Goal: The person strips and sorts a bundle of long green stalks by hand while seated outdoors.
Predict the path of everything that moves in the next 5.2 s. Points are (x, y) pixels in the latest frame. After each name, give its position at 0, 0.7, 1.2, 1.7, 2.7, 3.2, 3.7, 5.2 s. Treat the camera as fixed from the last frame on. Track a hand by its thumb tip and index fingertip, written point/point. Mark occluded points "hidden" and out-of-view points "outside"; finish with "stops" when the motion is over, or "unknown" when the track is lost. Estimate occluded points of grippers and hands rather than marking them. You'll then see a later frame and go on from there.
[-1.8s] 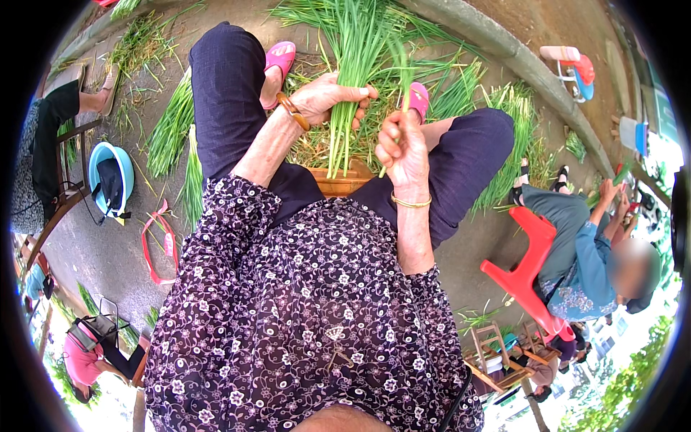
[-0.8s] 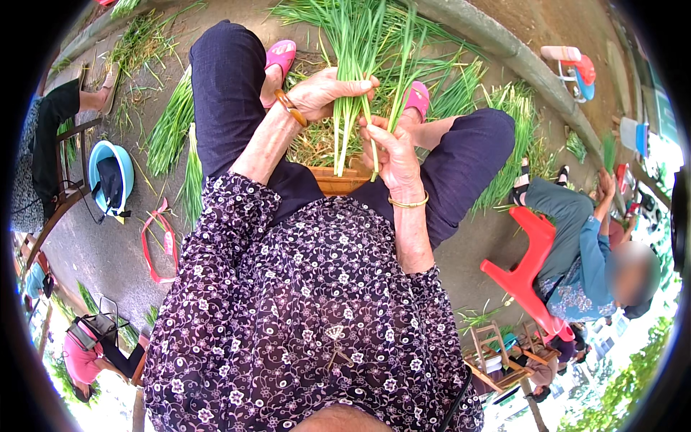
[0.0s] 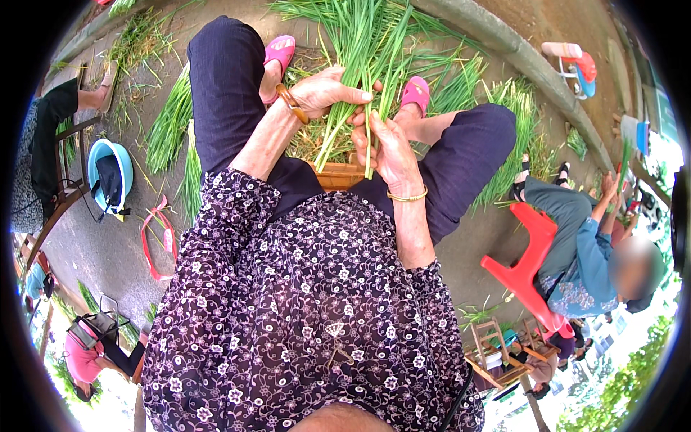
small bunch of green stalks: (387, 97) (419, 107) (406, 108) (402, 108) (388, 115) (403, 108) (393, 110) (398, 108)
left hand: (372, 98)/(381, 88) (367, 88)/(374, 80) (368, 77)/(375, 68) (365, 75)/(367, 70) (368, 87)/(368, 79) (371, 85)/(374, 79) (372, 86)/(375, 79) (368, 67)/(375, 87)
right hand: (376, 114)/(356, 123) (422, 111)/(404, 110) (377, 114)/(368, 114) (367, 119)/(367, 117) (371, 114)/(354, 116) (395, 108)/(379, 111) (362, 119)/(362, 117) (392, 105)/(380, 106)

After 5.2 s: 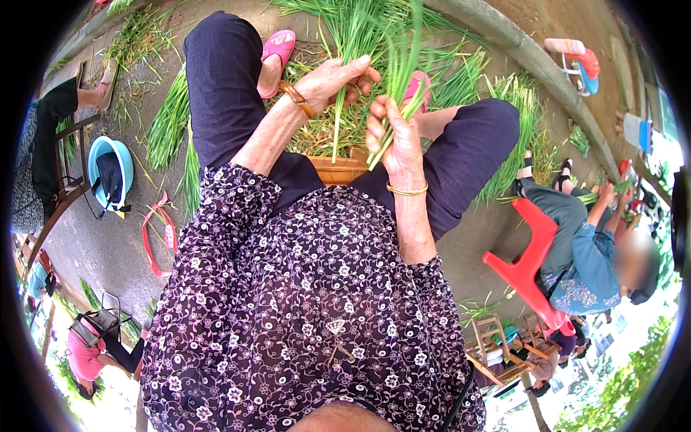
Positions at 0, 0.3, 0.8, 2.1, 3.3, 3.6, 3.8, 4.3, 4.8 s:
bunch of long green stalks: (347, 73) (347, 72) (350, 74) (365, 82) (361, 82) (354, 77) (355, 71) (368, 88) (369, 90)
small bunch of green stalks: (399, 102) (390, 104) (384, 106) (393, 108) (390, 107) (392, 104) (394, 103) (393, 105) (395, 109)
left hand: (369, 60)/(376, 81) (363, 52)/(379, 79) (363, 52)/(379, 78) (370, 88)/(373, 88) (370, 92)/(372, 96) (363, 78)/(367, 82) (360, 74)/(361, 79) (366, 87)/(365, 91) (370, 88)/(368, 88)
right hand: (394, 99)/(381, 100) (366, 110)/(363, 110) (355, 117)/(357, 113) (369, 110)/(370, 107) (372, 107)/(364, 109) (384, 101)/(365, 105) (388, 100)/(369, 102) (380, 102)/(365, 108) (371, 108)/(371, 109)

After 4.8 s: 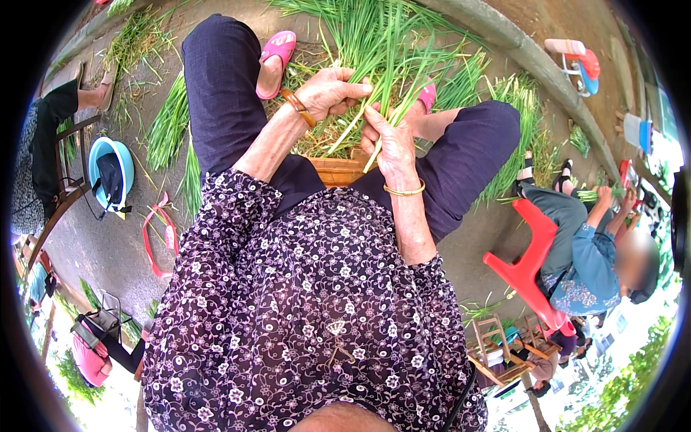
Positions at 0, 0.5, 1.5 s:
right hand: (371, 109)/(371, 111) (390, 100)/(371, 104) (375, 105)/(361, 110)

